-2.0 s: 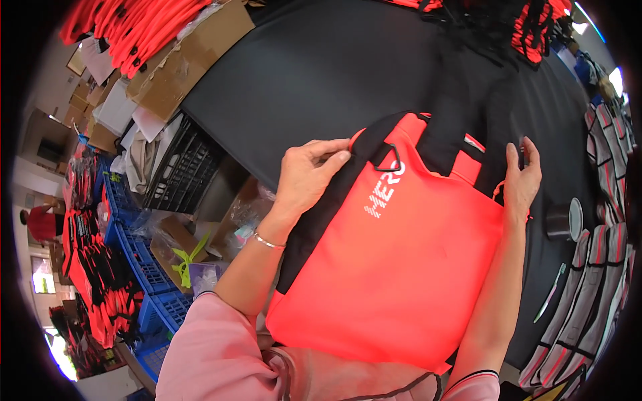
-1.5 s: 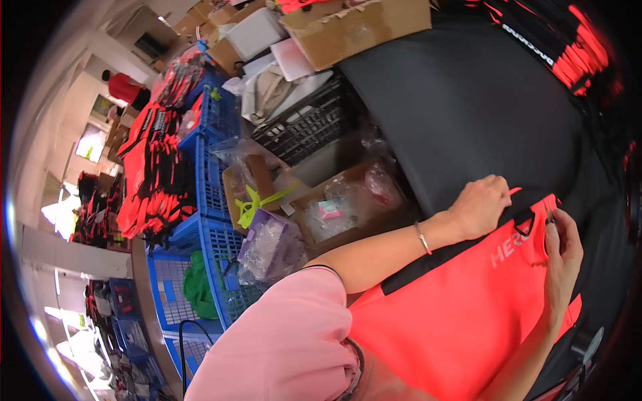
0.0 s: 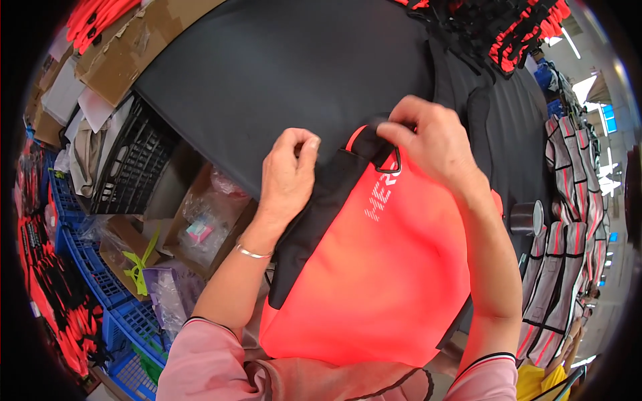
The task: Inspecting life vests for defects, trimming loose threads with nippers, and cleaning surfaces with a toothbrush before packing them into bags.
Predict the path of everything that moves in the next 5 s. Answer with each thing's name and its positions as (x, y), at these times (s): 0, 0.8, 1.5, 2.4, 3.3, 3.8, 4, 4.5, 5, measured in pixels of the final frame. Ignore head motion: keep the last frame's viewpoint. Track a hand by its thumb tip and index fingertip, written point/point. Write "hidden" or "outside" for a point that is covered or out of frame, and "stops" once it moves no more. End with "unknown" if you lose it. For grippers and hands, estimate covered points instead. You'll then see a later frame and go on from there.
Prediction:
neon red and black backpack: (381, 256) (390, 275) (363, 285) (363, 297) (371, 275) (386, 282) (390, 279) (378, 280) (375, 274)
black thread nippers: hidden (414, 178) (418, 147) (324, 228) (312, 247) (307, 256) (303, 257) (290, 280) (275, 279)
left hand: (319, 143)/(314, 144) (352, 209)/(348, 177) (305, 300)/(304, 258) (306, 300)/(303, 278) (308, 296)/(300, 280) (290, 282)/(287, 270) (288, 277)/(282, 274) (272, 276)/(270, 277) (280, 287)/(276, 272)
right hand: (388, 130)/(401, 125) (390, 182)/(402, 182) (393, 151)/(403, 157) (306, 245)/(311, 216) (300, 298)/(289, 291) (307, 262)/(308, 250) (304, 263)/(305, 251) (296, 285)/(307, 279) (288, 282)/(294, 277)

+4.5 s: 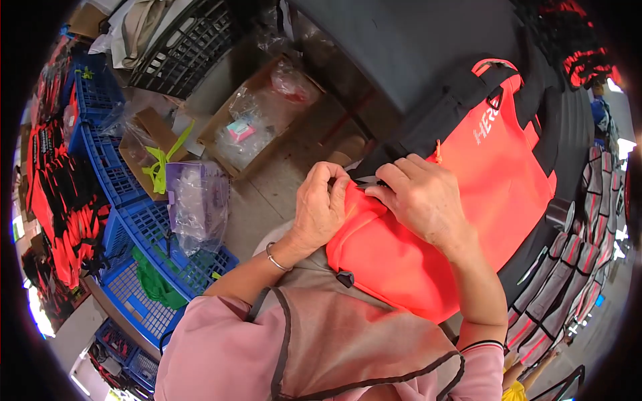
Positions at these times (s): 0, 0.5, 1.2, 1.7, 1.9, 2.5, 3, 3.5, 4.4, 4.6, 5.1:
neon red and black backpack: (461, 200) (461, 194) (430, 237) (431, 238) (430, 233) (431, 233) (440, 206) (453, 197) (464, 183) (461, 186) (452, 190)
black thread nippers: (373, 180) (360, 175) (362, 179) (363, 182) (365, 179) (364, 179) (446, 122) (477, 139) (455, 122) (461, 122) (479, 124)
left hand: (345, 176)/(340, 177) (348, 191)/(344, 176) (369, 207)/(362, 189) (368, 208)/(363, 188) (368, 208)/(362, 187) (369, 207)/(361, 189) (374, 190)/(369, 178) (373, 185)/(369, 153) (414, 91)/(418, 107) (418, 94)/(423, 110) (360, 170)/(350, 131)
right hand: (377, 188)/(393, 183) (373, 181)/(384, 175) (370, 184)/(380, 179) (383, 184)/(385, 177) (384, 180)/(386, 175) (376, 182)/(387, 172) (430, 130)/(442, 112) (467, 136)/(464, 132) (433, 118)/(452, 122) (438, 117)/(455, 123) (460, 107)/(464, 117)

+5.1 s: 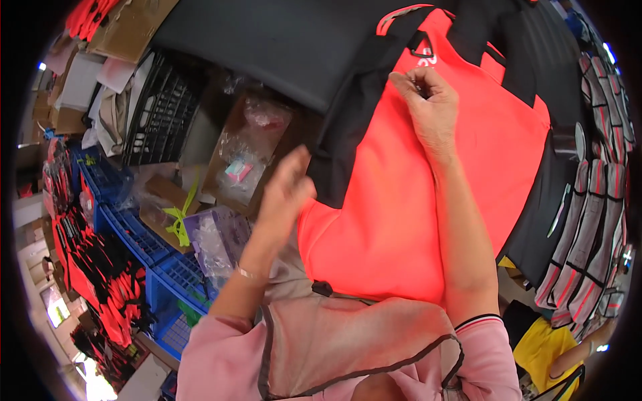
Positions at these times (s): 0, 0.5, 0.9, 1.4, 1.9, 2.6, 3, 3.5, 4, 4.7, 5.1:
neon red and black backpack: (416, 165) (434, 156) (436, 155) (436, 155) (430, 158) (443, 175) (434, 177) (410, 164) (409, 162) (407, 157) (401, 160)
black thread nippers: (419, 86) (540, 111) (537, 156) (536, 154) (504, 36) (548, 157) (531, 180) (498, 234) (484, 236) (483, 239) (474, 240)
left hand: (316, 179)/(302, 147) (283, 188)/(278, 155) (308, 92)/(309, 56) (474, 131)/(485, 109) (454, 65)/(455, 70) (483, 158)/(486, 139) (485, 214)/(495, 193) (454, 221)/(469, 211) (456, 219)/(473, 214) (449, 228)/(464, 220) (412, 287)/(436, 259)
right hand: (390, 79)/(402, 87) (533, 103)/(531, 102) (533, 162)/(542, 156) (532, 157)/(540, 152) (498, 39)/(498, 45) (541, 143)/(538, 127) (519, 170)/(514, 176) (497, 230)/(493, 222) (481, 238)/(488, 237) (482, 238)/(486, 240) (462, 240)/(461, 234)

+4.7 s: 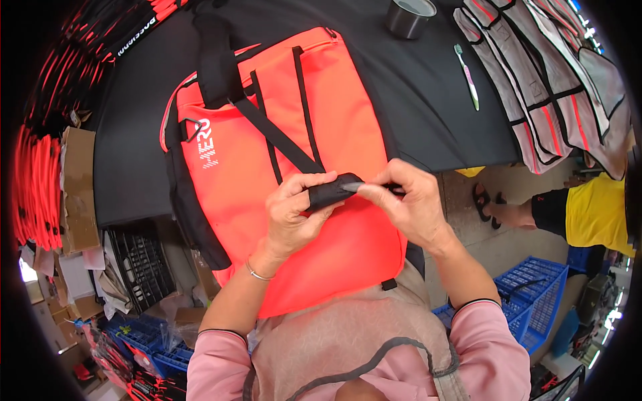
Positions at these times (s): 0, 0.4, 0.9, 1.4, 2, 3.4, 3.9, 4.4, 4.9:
black thread nippers: (369, 187) (373, 192) (357, 210) (373, 200) (342, 217) (326, 178) (326, 195) (348, 250) (338, 250)
left hand: (335, 203)/(335, 188) (334, 277)/(337, 240) (342, 316)/(345, 308) (324, 268)/(320, 261) (320, 262)/(322, 258) (307, 246)/(328, 252) (323, 232)/(339, 242) (319, 227)/(340, 252) (325, 231)/(338, 249)
right hand: (364, 188)/(376, 184) (355, 203)/(357, 197) (346, 214)/(348, 209) (365, 211)/(351, 196) (320, 230)/(330, 223) (307, 201)/(315, 176) (314, 215)/(321, 201) (356, 256)/(359, 240) (355, 248)/(353, 245)

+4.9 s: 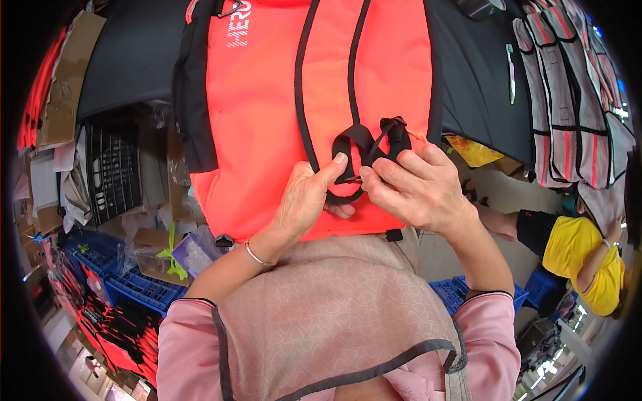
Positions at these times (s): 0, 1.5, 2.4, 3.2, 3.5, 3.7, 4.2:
black thread nippers: (356, 179) (429, 217) (394, 160) (378, 186) (374, 184) (384, 187) (405, 224)
left hand: (345, 155)/(350, 182) (358, 200)/(361, 190) (357, 209)/(361, 205) (344, 175)/(352, 209) (342, 172)/(344, 208) (344, 168)/(352, 201) (335, 160)/(319, 133)
right hand: (374, 183)/(376, 177) (399, 232)/(403, 210) (368, 160)/(384, 169) (386, 199)/(396, 177) (382, 197)/(393, 176) (383, 198)/(400, 177) (393, 228)/(389, 194)

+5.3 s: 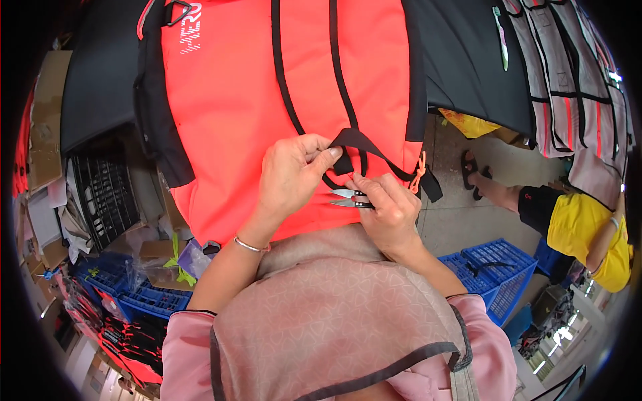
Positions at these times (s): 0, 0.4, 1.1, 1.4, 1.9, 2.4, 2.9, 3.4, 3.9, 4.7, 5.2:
black thread nippers: (354, 198) (335, 182) (351, 127) (341, 126) (350, 149) (334, 176) (328, 177) hidden hidden hidden (337, 168)
left hand: (335, 150)/(333, 152) (335, 150)/(333, 153) (334, 180)/(342, 170) (327, 178)/(336, 165) (312, 181)/(316, 175) (306, 179)/(308, 179) (307, 179)/(309, 178) (309, 178)/(313, 176) (308, 177)/(312, 172) (309, 177)/(312, 173) (313, 187)/(311, 183)
right hand: (357, 188)/(357, 178) (353, 182)/(351, 175) (364, 125)/(362, 112) (354, 129)/(355, 113) (355, 167)/(360, 135) (359, 189)/(360, 184) (348, 186)/(348, 182) (352, 195)/(350, 184) (352, 194)/(352, 185) (350, 186)/(348, 177) (365, 172)/(362, 162)

